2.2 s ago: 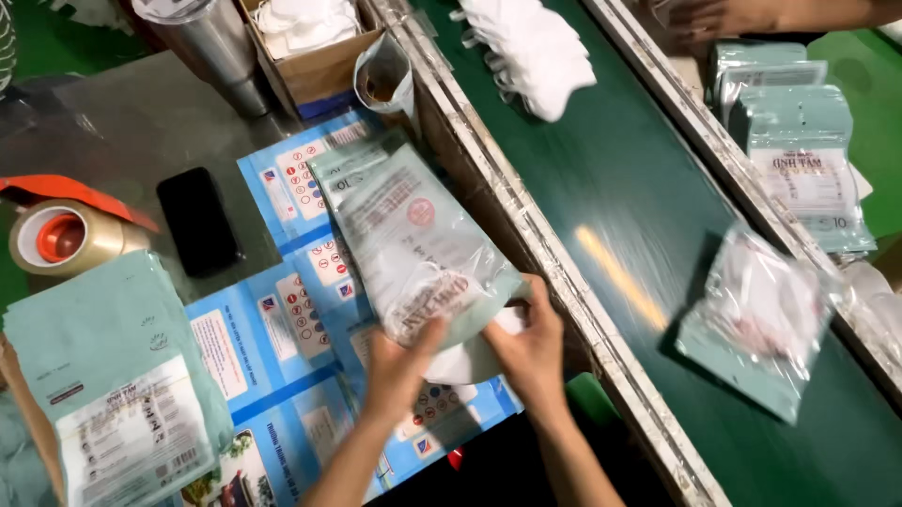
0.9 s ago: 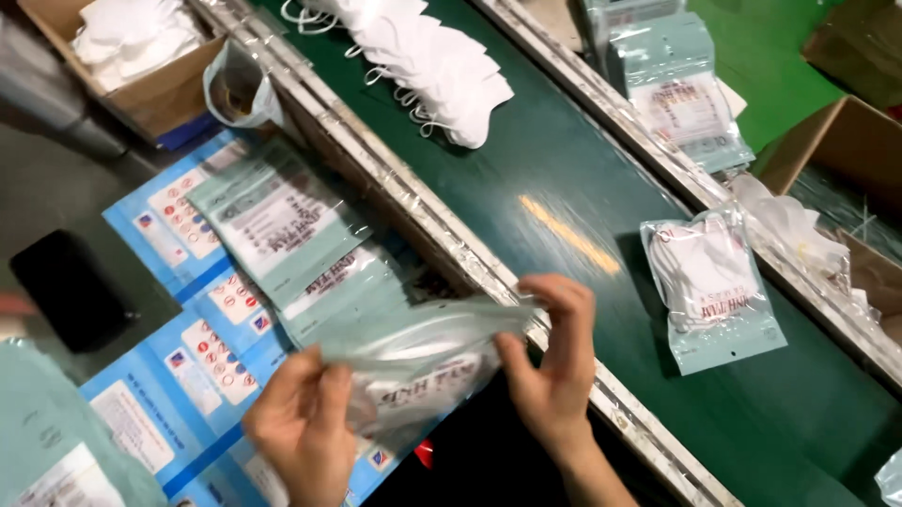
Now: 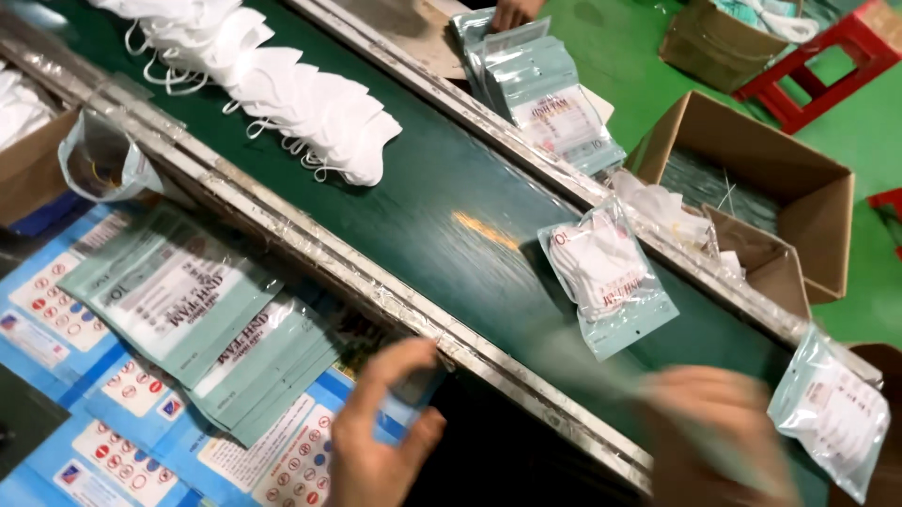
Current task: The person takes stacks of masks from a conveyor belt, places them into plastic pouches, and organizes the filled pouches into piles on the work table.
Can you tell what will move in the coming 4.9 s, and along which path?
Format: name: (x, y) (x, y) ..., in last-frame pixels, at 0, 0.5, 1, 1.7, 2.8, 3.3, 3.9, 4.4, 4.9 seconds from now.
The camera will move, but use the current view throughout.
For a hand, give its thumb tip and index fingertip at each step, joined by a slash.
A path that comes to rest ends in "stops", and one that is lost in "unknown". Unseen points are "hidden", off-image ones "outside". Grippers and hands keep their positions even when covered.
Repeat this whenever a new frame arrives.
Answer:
green plastic pouch: (662, 415) (800, 273) hidden hidden hidden hidden hidden hidden hidden
filled green mask pouch: (606, 276) (781, 298) hidden hidden hidden hidden hidden hidden hidden
stack of white masks: (335, 130) (335, 130) (335, 130) (281, 171) (514, 288) (399, 335) (296, 401) (302, 406) (289, 346)
green plastic pouch: hidden hidden hidden hidden (166, 309) (143, 312) (164, 409) (175, 399) (230, 378)
left hand: (435, 400)/(425, 359) (403, 386)/(407, 354) (437, 394)/(439, 370) (312, 300)/(248, 244) (458, 333)/(431, 277) (237, 322)/(239, 313) (263, 399)/(250, 412) (303, 395)/(288, 366) (372, 429)/(352, 384)
right hand: (637, 398)/(657, 392) (748, 329)/(759, 297) (734, 344)/(755, 310) (352, 200)/(322, 177) (548, 297)/(543, 272) (426, 318)/(423, 309) (316, 380)/(326, 355) (336, 360)/(351, 314) (374, 366)/(360, 341)

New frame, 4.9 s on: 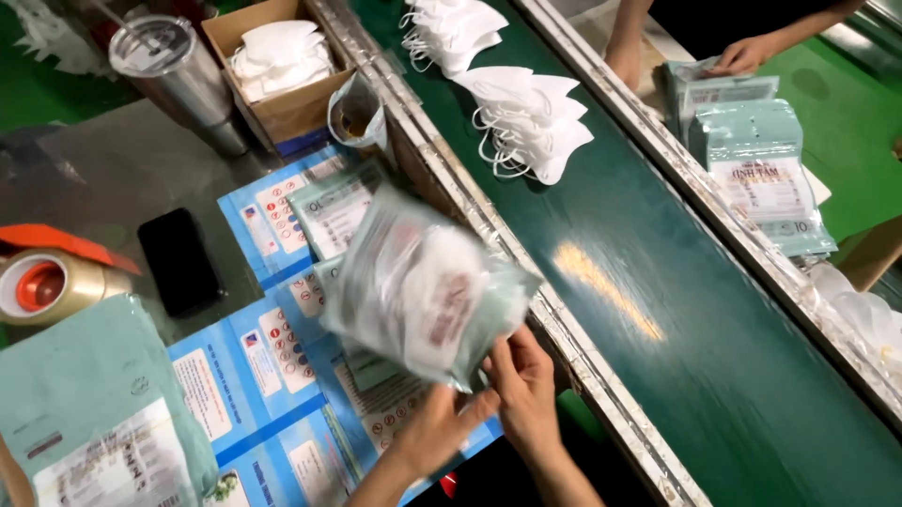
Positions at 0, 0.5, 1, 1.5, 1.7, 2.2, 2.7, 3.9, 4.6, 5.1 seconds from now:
stack of white masks: (440, 293) (482, 408) (507, 409) hidden hidden hidden hidden hidden hidden hidden
green plastic pouch: (427, 289) (484, 390) (529, 389) (581, 401) (807, 406) (818, 399) (818, 399) hidden hidden hidden
stack of white masks: (527, 120) (527, 120) (527, 120) (527, 120) (527, 120) (503, 110) (644, 303) (474, 372) (417, 363) (419, 344)
green plastic pouch: hidden (376, 303) (376, 303) (376, 303) (376, 303) (376, 303) (376, 303) (376, 315) (365, 294) (407, 279)
left hand: (484, 393)/(476, 348) (469, 390)/(465, 371) (433, 367)/(435, 360) (517, 368)/(520, 361) (475, 340)/(476, 313) (484, 294)/(478, 256) (605, 347)/(611, 252) (400, 387)/(409, 356) (393, 347)/(395, 327) (411, 335)/(379, 308)
right hand: (496, 342)/(489, 317) (484, 410)/(489, 390) (581, 352)/(576, 345) (641, 404)/(646, 378) (763, 443)/(794, 406) (524, 157)/(503, 133) (626, 348)/(693, 282) (520, 353)/(521, 319) (445, 345)/(442, 339) (466, 333)/(473, 304)

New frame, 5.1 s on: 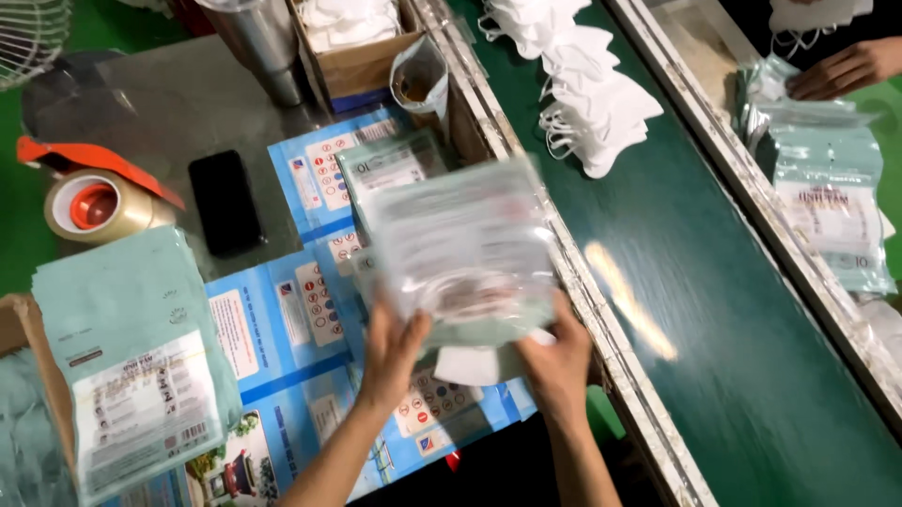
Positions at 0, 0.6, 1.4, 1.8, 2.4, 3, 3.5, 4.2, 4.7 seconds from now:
stack of white masks: (472, 324) (490, 258) (524, 373) (567, 395) hidden hidden hidden hidden hidden
green plastic pouch: (462, 256) (464, 256) (526, 354) (559, 383) (880, 485) (880, 485) (880, 485) hidden hidden
stack of white masks: (599, 115) (599, 115) (599, 115) (599, 115) (599, 115) (632, 262) (679, 340) (618, 391) (460, 356)
left hand: (453, 313)/(424, 281) (495, 369)/(498, 346) (459, 328)/(466, 325) (516, 356)/(516, 351) (561, 368)/(571, 325) (613, 262)/(630, 213) (647, 376)/(661, 270) (426, 345)/(438, 329) (430, 316)/(434, 313)
right hand: (506, 319)/(517, 292) (514, 325)/(515, 310) (590, 344)/(606, 331) (598, 367)/(601, 362) (636, 315)/(667, 233) (649, 288)/(672, 229) (641, 372)/(741, 313) (643, 384)/(653, 366) (473, 345)/(482, 337)

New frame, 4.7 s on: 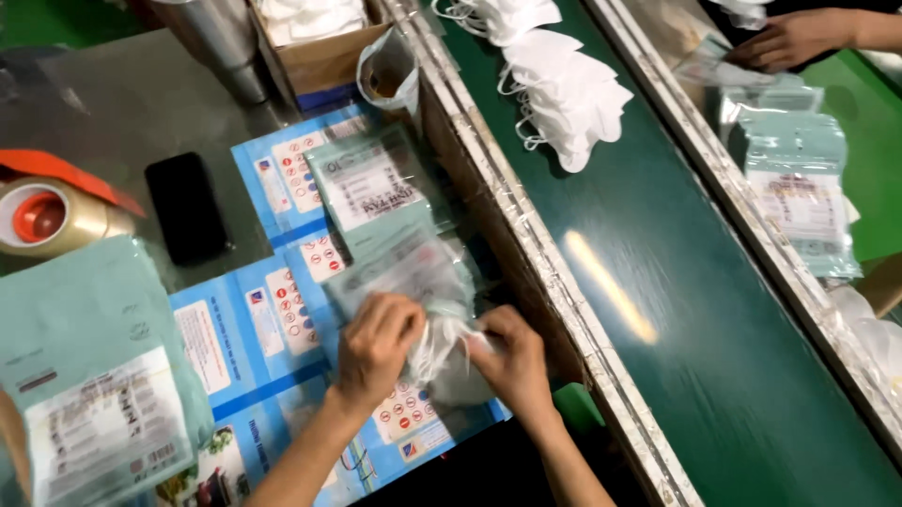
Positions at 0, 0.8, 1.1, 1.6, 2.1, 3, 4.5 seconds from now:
stack of white masks: (448, 352) (445, 315) (463, 281) (491, 385) (518, 425) hidden hidden
green plastic pouch: (406, 279) (403, 260) (460, 290) (513, 372) (529, 411) (885, 463) hidden
stack of white masks: (571, 96) (571, 96) (571, 96) (571, 96) (571, 96) (593, 78) (744, 358)
left hand: (415, 315)/(418, 311) (438, 328)/(438, 313) (516, 427)/(516, 417) (443, 350)/(448, 335) (478, 366)/(480, 376) (539, 364)/(548, 319) (450, 251)/(453, 246)
right hand: (461, 341)/(470, 331) (479, 348)/(474, 321) (521, 330)/(514, 312) (577, 359)/(603, 336) (569, 362)/(566, 363) (582, 143)/(560, 69) (733, 345)/(743, 318)

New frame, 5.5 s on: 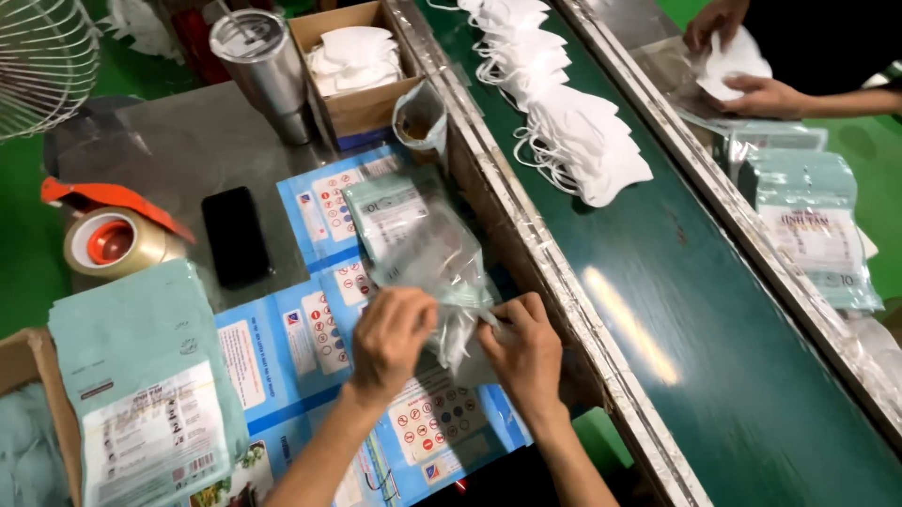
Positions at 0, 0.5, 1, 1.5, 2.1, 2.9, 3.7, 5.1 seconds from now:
stack of white masks: (462, 338) (475, 345) (510, 344) (488, 365) (502, 336) hidden hidden hidden
green plastic pouch: (437, 268) (432, 275) (444, 259) (472, 278) (458, 281) (487, 406) (561, 400) outside
stack of white masks: (588, 144) (588, 144) (588, 144) (588, 144) (588, 144) (588, 144) (588, 144) (734, 368)
left hand: (434, 312)/(433, 305) (445, 343)/(427, 311) (482, 336)/(445, 296) (451, 337)/(449, 303) (481, 352)/(473, 330) (536, 412)/(546, 396) (537, 382)/(531, 393) (657, 377)/(673, 303)
right hand: (480, 323)/(493, 316) (490, 326)/(513, 294) (504, 330)/(516, 325) (507, 335)/(534, 309) (523, 365)/(514, 350) (521, 436)/(517, 417) (601, 399)/(604, 394) (708, 387)/(759, 325)

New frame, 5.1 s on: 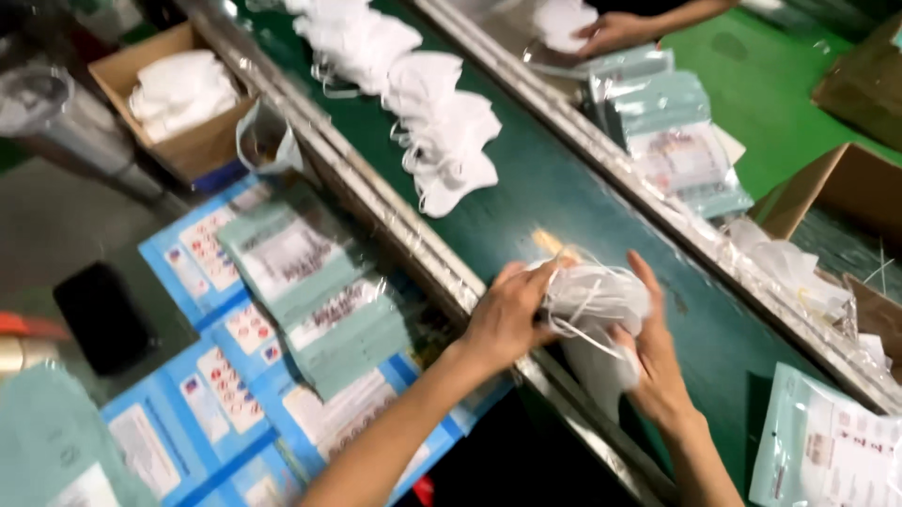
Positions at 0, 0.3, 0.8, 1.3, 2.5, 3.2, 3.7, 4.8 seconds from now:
stack of white masks: (595, 310) (590, 304) (591, 316) (575, 313) (364, 350) (357, 304) hidden hidden
green plastic pouch: (286, 253) (286, 253) (286, 253) (286, 253) (320, 306) (347, 299) (361, 377) (507, 404)
left hand: (567, 331)/(563, 259) (570, 330)/(565, 250) (579, 350)/(569, 251) (394, 302)/(396, 287) (365, 358)/(359, 351) (403, 379)/(405, 356) (388, 382)/(379, 352) (474, 399)/(471, 393)
right hand: (606, 329)/(638, 260) (576, 358)/(642, 264) (593, 342)/(624, 282) (629, 322)/(635, 301) (405, 334)/(412, 313) (420, 342)/(408, 331) (425, 408)/(421, 385) (567, 401)/(575, 381)

